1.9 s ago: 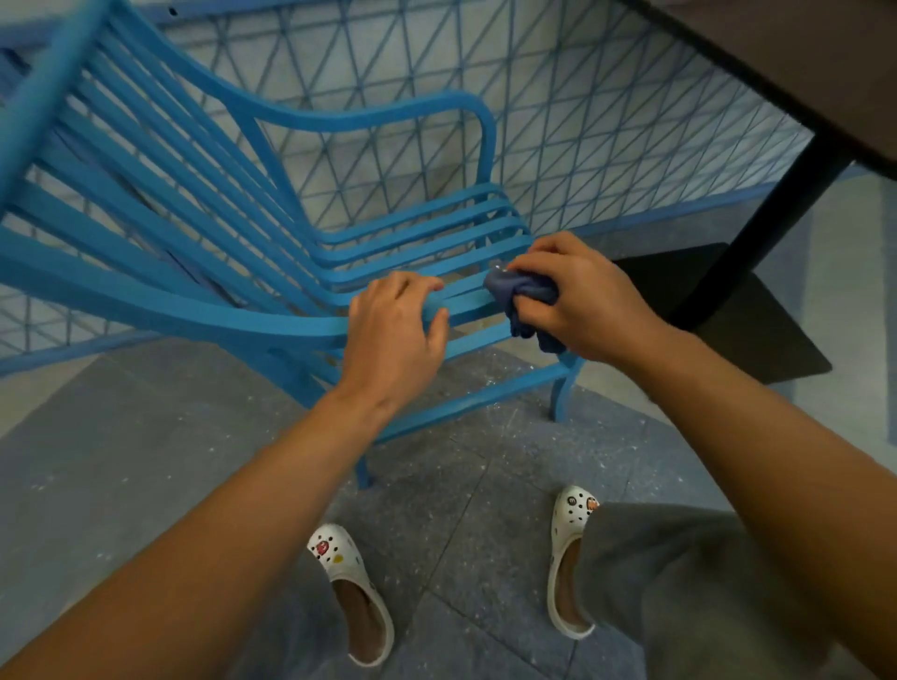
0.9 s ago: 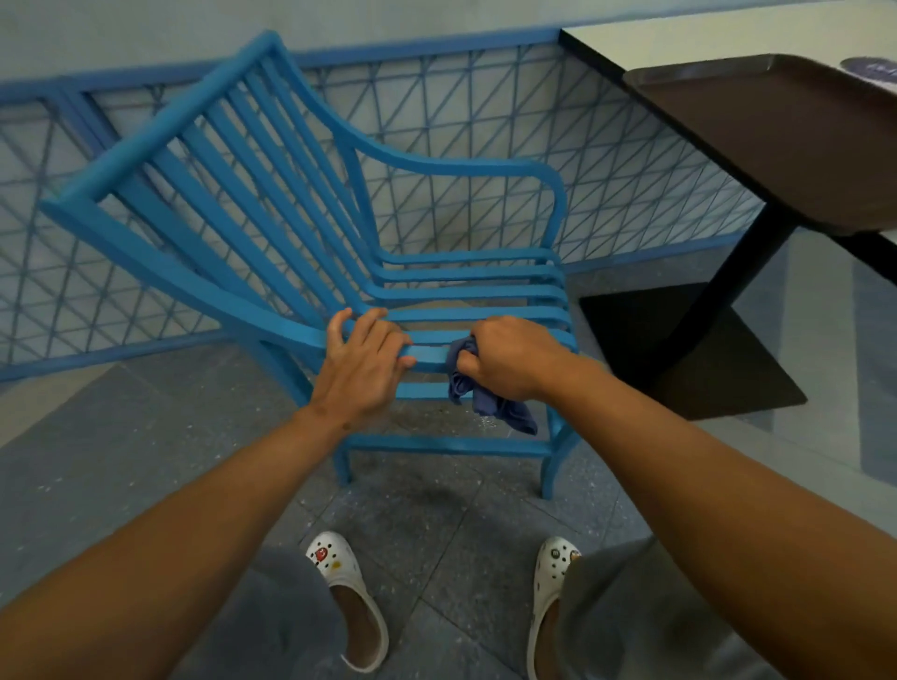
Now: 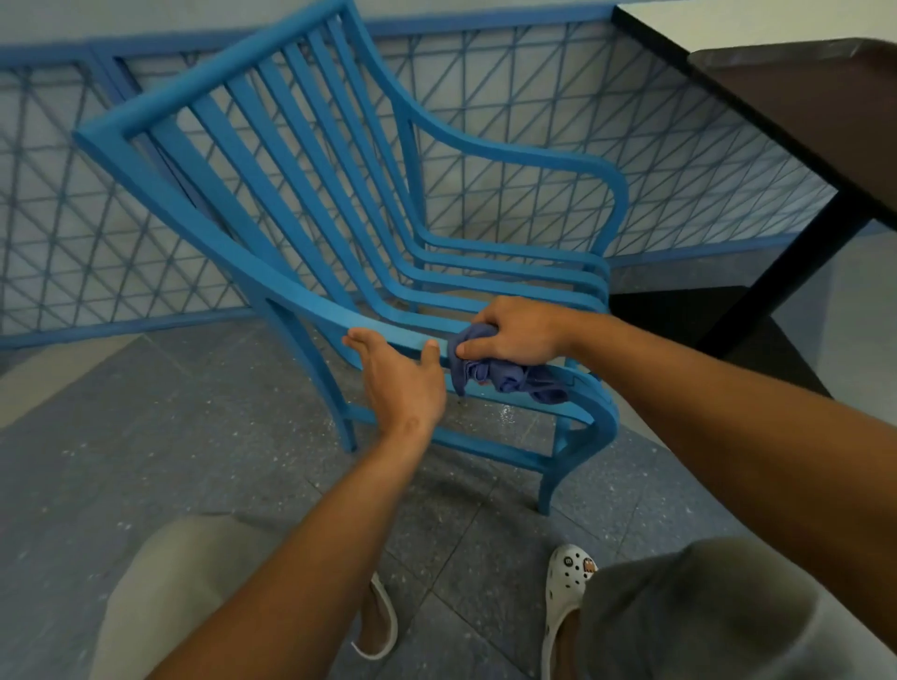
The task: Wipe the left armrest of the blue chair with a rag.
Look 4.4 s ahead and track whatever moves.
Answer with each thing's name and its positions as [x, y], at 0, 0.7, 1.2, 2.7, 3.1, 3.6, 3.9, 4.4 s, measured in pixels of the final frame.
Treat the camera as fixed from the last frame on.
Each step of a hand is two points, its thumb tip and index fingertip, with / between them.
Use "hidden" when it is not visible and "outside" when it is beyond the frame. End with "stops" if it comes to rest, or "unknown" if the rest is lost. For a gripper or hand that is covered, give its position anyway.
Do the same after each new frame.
blue slatted armchair: [392, 269] [421, 258] [452, 241] [466, 261] [433, 272] [425, 269] stops
dark blue rag: [499, 370] [435, 353] [442, 307] [456, 366] [405, 356] [384, 332] [401, 367] [392, 371]
left hand: [431, 336]/[351, 325] [367, 298]/[348, 287] [379, 270]/[362, 253] [391, 321]/[409, 317] [354, 331]/[362, 311] [351, 331]/[362, 324] [342, 324]/[365, 325] [336, 322]/[356, 322]
right hand: [455, 351]/[474, 357] [407, 327]/[434, 331] [423, 278]/[427, 284] [438, 351]/[434, 348] [390, 349]/[390, 342] [368, 313]/[376, 315] [386, 350]/[398, 349] [374, 358]/[388, 349]

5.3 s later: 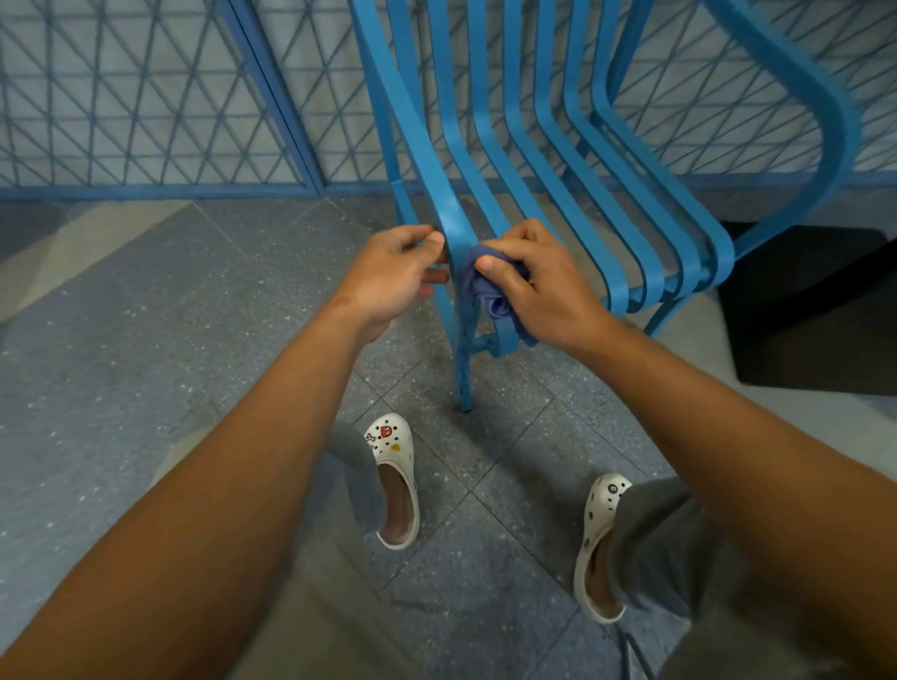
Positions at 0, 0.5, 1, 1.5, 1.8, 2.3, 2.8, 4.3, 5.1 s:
dark blue rag: [491, 287] [467, 251] [476, 285] [483, 334] [474, 304] [477, 311] [473, 323] [453, 360] [438, 378]
left hand: [439, 237]/[452, 238] [435, 230]/[451, 240] [440, 237]/[452, 246] [444, 251]/[453, 255] [447, 248]/[457, 266] [456, 279]/[458, 288] [455, 296]/[445, 319] [447, 326]/[455, 314] [448, 329]/[460, 317]
right hand: [482, 263]/[471, 258] [452, 232]/[478, 229] [457, 267]/[481, 258] [467, 329]/[490, 314] [460, 298]/[485, 286] [465, 311]/[487, 294] [458, 323]/[481, 307] [467, 344]/[467, 345] [462, 357]/[453, 361]

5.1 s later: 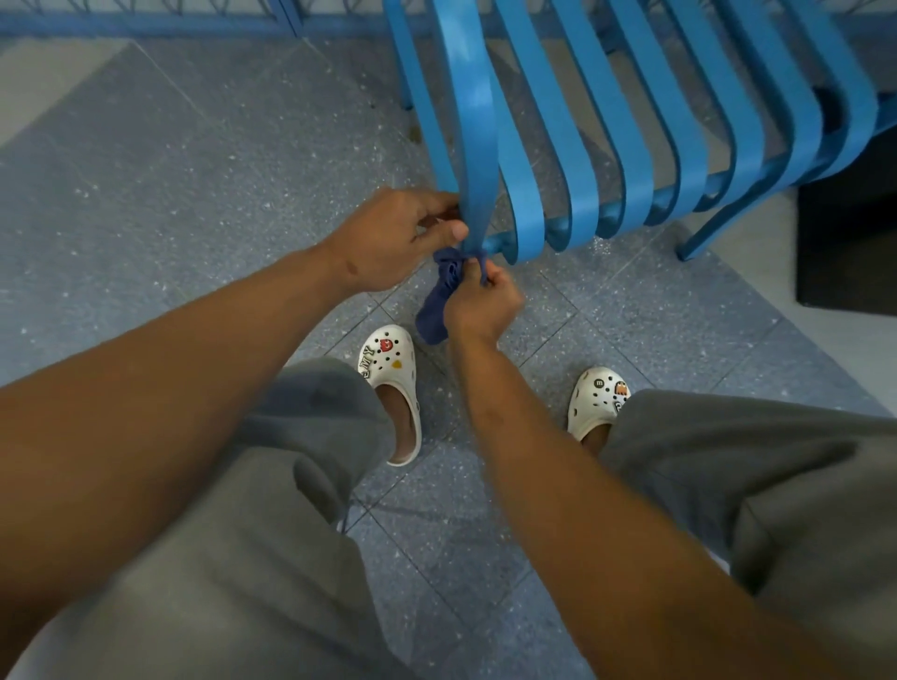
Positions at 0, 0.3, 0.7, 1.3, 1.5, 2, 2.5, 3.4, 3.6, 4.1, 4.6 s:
dark blue rag: [444, 290] [446, 310] [457, 332] [464, 285] [471, 285] [472, 301] [475, 341] [469, 333] [467, 334] [482, 310] [477, 320]
left hand: [460, 226]/[477, 209] [437, 284]/[452, 262] [461, 322]/[462, 305] [476, 274]/[462, 255] [477, 268]/[452, 263] [472, 278]/[456, 284] [469, 325]/[476, 329] [460, 286]/[456, 270] [455, 271]/[453, 261] [456, 274]/[456, 265] [458, 273]/[459, 266]
right hand: [476, 264]/[464, 269] [475, 287]/[462, 282] [492, 293]/[477, 306] [508, 235]/[511, 169] [507, 234]/[511, 171] [509, 223]/[515, 175] [476, 337]/[474, 315] [472, 322]/[470, 323] [469, 325]/[471, 324] [484, 310]/[479, 307] [487, 310]/[478, 311]

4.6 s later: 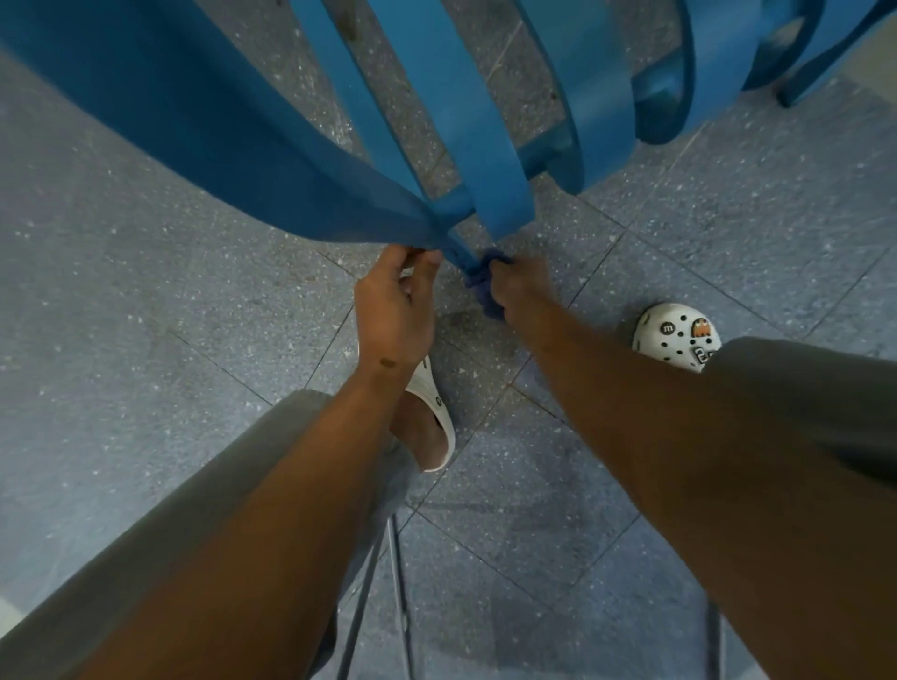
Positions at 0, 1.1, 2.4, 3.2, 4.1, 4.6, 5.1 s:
dark blue rag: [486, 280] [489, 279] [477, 275] [473, 275] [428, 285] [422, 288] [423, 294]
left hand: [428, 250]/[429, 236] [422, 250]/[424, 233] [425, 248]/[426, 233] [422, 246]/[421, 238] [363, 240]/[384, 206] [335, 245]/[355, 178] [352, 239]/[362, 185]
right hand: [498, 265]/[486, 269] [490, 283]/[481, 284] [472, 272]/[472, 277] [479, 271]/[471, 280] [441, 254]/[424, 255] [434, 246]/[421, 244] [427, 240]/[415, 233]

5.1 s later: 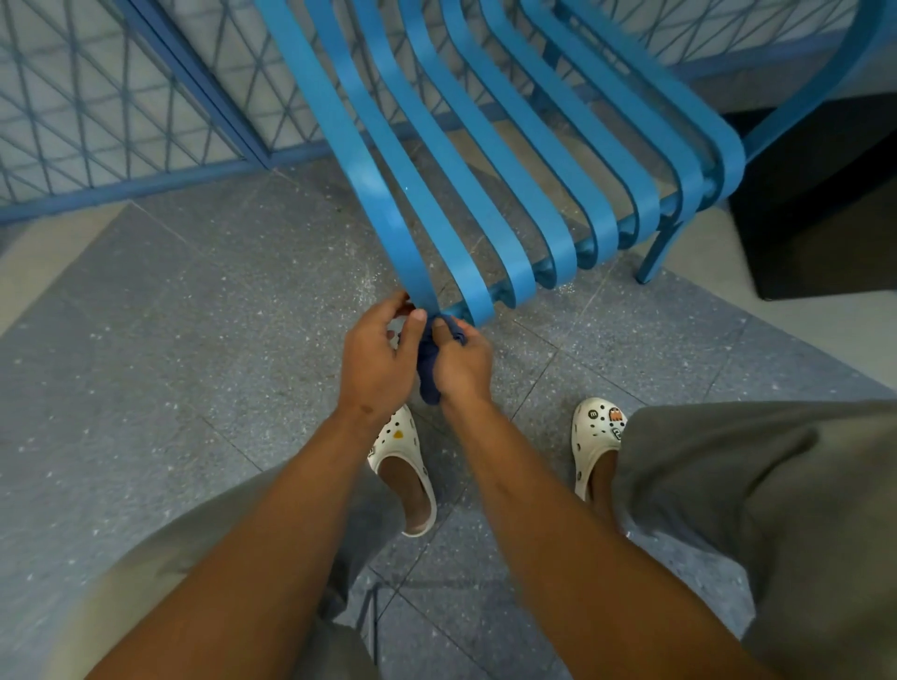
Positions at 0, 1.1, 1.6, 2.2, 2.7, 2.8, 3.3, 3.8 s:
dark blue rag: [435, 353] [391, 160] [431, 173] [407, 177] [475, 147] [502, 129] outside hidden
left hand: [417, 309]/[420, 291] [332, 182]/[323, 134] [361, 157]/[348, 101] [369, 149]/[363, 96] [411, 171]/[401, 113] [458, 156]/[431, 77] outside unknown
right hand: [439, 324]/[433, 321] [364, 137]/[370, 131] [434, 183]/[420, 176] [418, 178]/[406, 199] [484, 124]/[444, 113] [527, 113]/[472, 89] outside unknown

